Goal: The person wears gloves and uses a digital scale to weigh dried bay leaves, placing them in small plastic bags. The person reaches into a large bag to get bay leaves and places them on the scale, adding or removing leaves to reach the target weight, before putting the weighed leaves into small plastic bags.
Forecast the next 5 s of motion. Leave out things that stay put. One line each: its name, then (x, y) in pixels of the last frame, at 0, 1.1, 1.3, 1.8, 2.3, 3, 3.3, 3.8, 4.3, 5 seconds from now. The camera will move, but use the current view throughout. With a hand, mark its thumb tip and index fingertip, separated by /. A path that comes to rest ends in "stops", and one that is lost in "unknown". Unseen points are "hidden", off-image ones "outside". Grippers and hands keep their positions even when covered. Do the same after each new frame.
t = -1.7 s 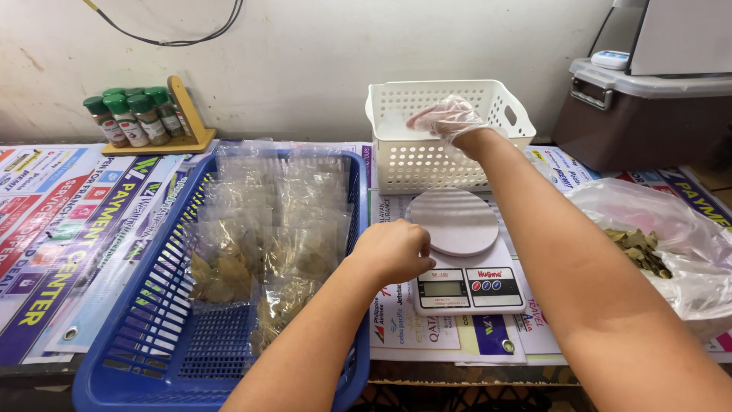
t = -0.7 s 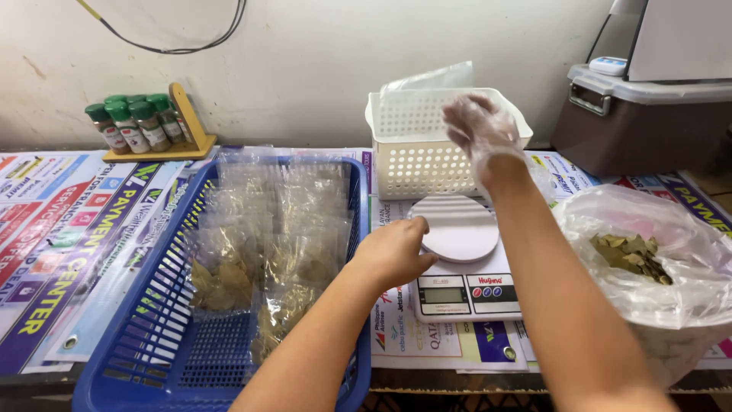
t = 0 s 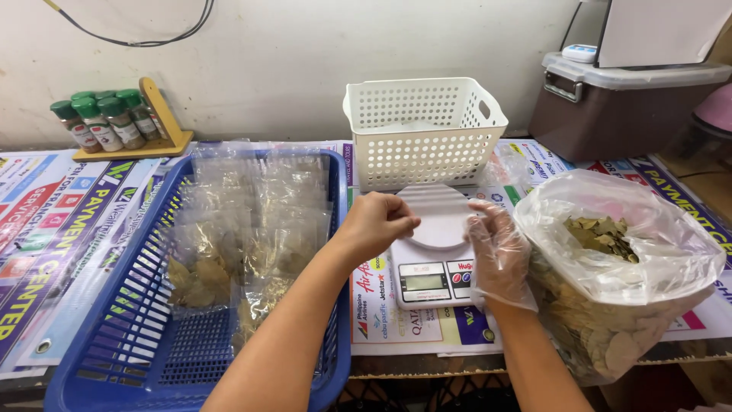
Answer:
left hand: (413, 223)/(414, 228) (408, 228)/(417, 234) (405, 220)/(409, 223) (412, 222)/(412, 229) (420, 212)/(417, 216) (430, 272)/(429, 186) (423, 281)/(434, 187) (453, 246)/(426, 188) (451, 246)/(425, 217) (445, 268)/(424, 217)
right hand: (470, 218)/(469, 208) (460, 229)/(465, 224) (460, 229)/(465, 225) (463, 228)/(471, 220) (443, 236)/(438, 222) (448, 239)/(439, 217) (452, 239)/(442, 212) (449, 268)/(441, 221) (445, 250)/(443, 248) (431, 249)/(427, 238)

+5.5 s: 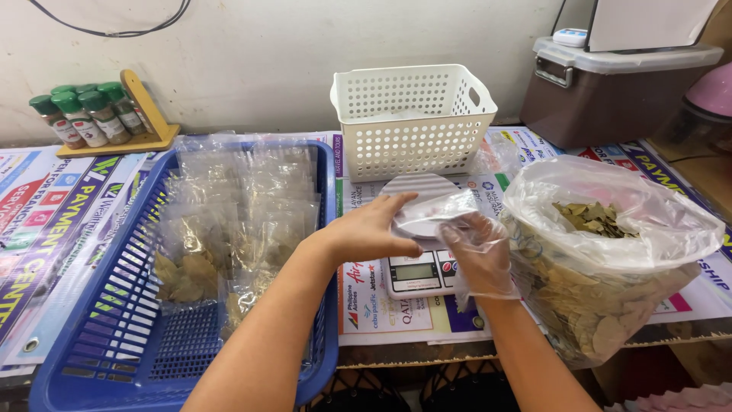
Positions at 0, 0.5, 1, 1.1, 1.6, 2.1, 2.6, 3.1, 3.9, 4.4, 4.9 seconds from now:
small clear plastic bag: (435, 219) (439, 221) (428, 228) (427, 228) (422, 221) (416, 207) (417, 210) (419, 209) stops
bunch of dried bay leaves: hidden hidden hidden hidden hidden hidden hidden hidden (581, 229) (598, 203) (536, 181)
left hand: (430, 257)/(415, 195) (425, 252)/(416, 201) (431, 271)/(415, 197) (427, 271)/(413, 199) (421, 273)/(416, 192) (409, 254)/(410, 178) (418, 257)/(411, 182) (420, 254)/(410, 183) (425, 256)/(411, 183) stops
right hand: (434, 229)/(439, 208) (444, 233)/(450, 219) (417, 242)/(419, 231) (422, 241)/(415, 238) (468, 229)/(461, 211) (577, 257)/(553, 235) (547, 227)/(566, 210) (539, 239)/(537, 210) (584, 263)/(572, 232) (610, 197)/(619, 182) (558, 180)/(573, 159)

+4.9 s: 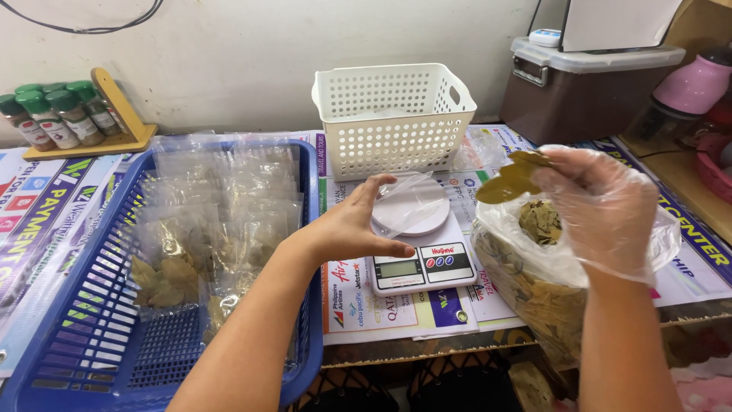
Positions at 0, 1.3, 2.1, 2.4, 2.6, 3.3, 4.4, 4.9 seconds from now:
bunch of dried bay leaves: (512, 177) (384, 220) (385, 222) (384, 223) (384, 221) (384, 222) hidden hidden
bunch of dried bay leaves: hidden (538, 218) (567, 197) (579, 192) (583, 191) (548, 177) (403, 204) (405, 206)
right hand: (533, 177)/(547, 156) (519, 226)/(533, 205) (566, 202)/(576, 188) (584, 199)/(601, 191) (594, 193)/(613, 190) (547, 189)/(551, 176) (437, 188)/(435, 175) (558, 223)/(551, 205)

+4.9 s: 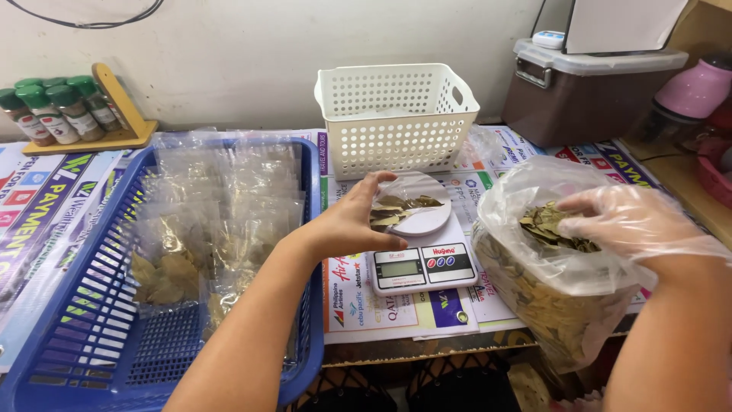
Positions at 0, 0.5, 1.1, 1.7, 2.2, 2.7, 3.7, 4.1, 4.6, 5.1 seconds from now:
small clear plastic bag: (403, 206) (404, 205) (403, 205) (404, 206) (393, 207) (400, 201) (416, 179) (420, 216) (398, 209) (403, 213)
bunch of dried bay leaves: hidden (549, 208) (541, 227) (548, 168) (405, 181) (395, 201) hidden hidden hidden hidden
left hand: (403, 247)/(395, 178) (405, 247)/(396, 180) (405, 247)/(396, 180) (410, 247)/(394, 179) (409, 250)/(390, 178) (408, 243)/(386, 176) (402, 247)/(385, 163) (403, 235)/(408, 195) (396, 213)/(394, 209) (390, 226)/(394, 211)
right hand: (561, 222)/(553, 204) (539, 222)/(539, 203) (534, 236)/(524, 226) (537, 183)/(540, 162) (400, 188)/(412, 169) (418, 179)/(413, 173) (461, 153)/(453, 149) (441, 164)/(433, 161) (391, 209)/(393, 197) (379, 236)/(388, 214)

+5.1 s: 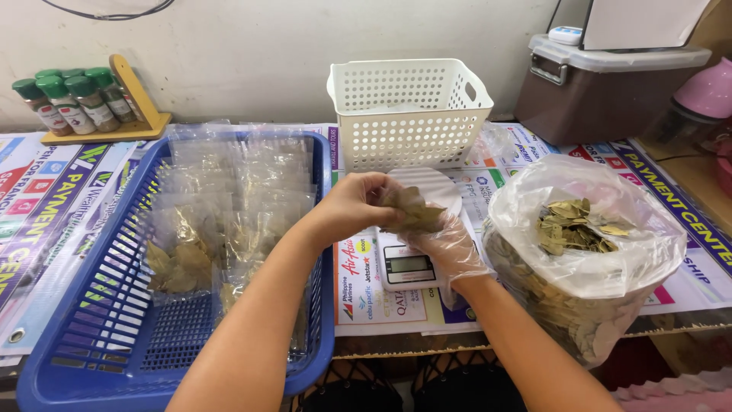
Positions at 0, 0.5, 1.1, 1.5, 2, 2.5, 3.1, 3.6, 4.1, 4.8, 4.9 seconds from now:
small clear plastic bag: (413, 208) (422, 204) (415, 205) (406, 217) (398, 227) (411, 188) (418, 189) (406, 219) (396, 234) stops
left hand: (401, 220)/(405, 205) (399, 217)/(405, 213) (413, 212)/(414, 211) (397, 206)/(395, 209) (420, 207)/(398, 204) (409, 216)/(401, 190) (411, 189)/(411, 188) (414, 199)/(421, 200) (404, 208)/(408, 208) (407, 220)/(411, 214) (405, 210)/(408, 209)
right hand: (388, 231)/(398, 209) (420, 219)/(416, 204) (427, 221)/(419, 199) (406, 226)/(410, 207) (398, 228)/(400, 209) (417, 215)/(417, 211) (429, 207)/(426, 197) (420, 208)/(414, 195) (409, 225)/(418, 209) (416, 215)/(418, 213) (419, 214)/(421, 211)

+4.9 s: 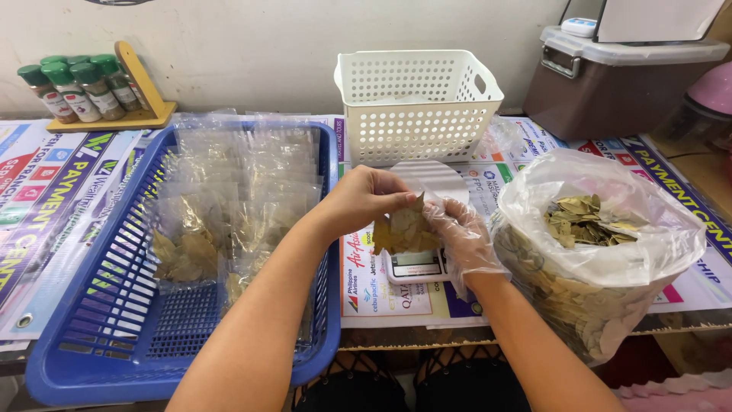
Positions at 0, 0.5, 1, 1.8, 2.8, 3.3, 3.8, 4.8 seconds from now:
small clear plastic bag: (406, 222) (407, 220) (435, 149) (263, 309) stops
left hand: (414, 203)/(417, 202) (409, 206)/(411, 206) (416, 139)/(420, 140) (238, 332)/(182, 249) unknown
right hand: (427, 208)/(429, 205) (454, 247)/(443, 235) (464, 287)/(451, 281) (464, 288)/(451, 284) (466, 282)/(453, 276) (414, 90)/(408, 86) (391, 86)/(423, 80) (423, 93)/(426, 89)

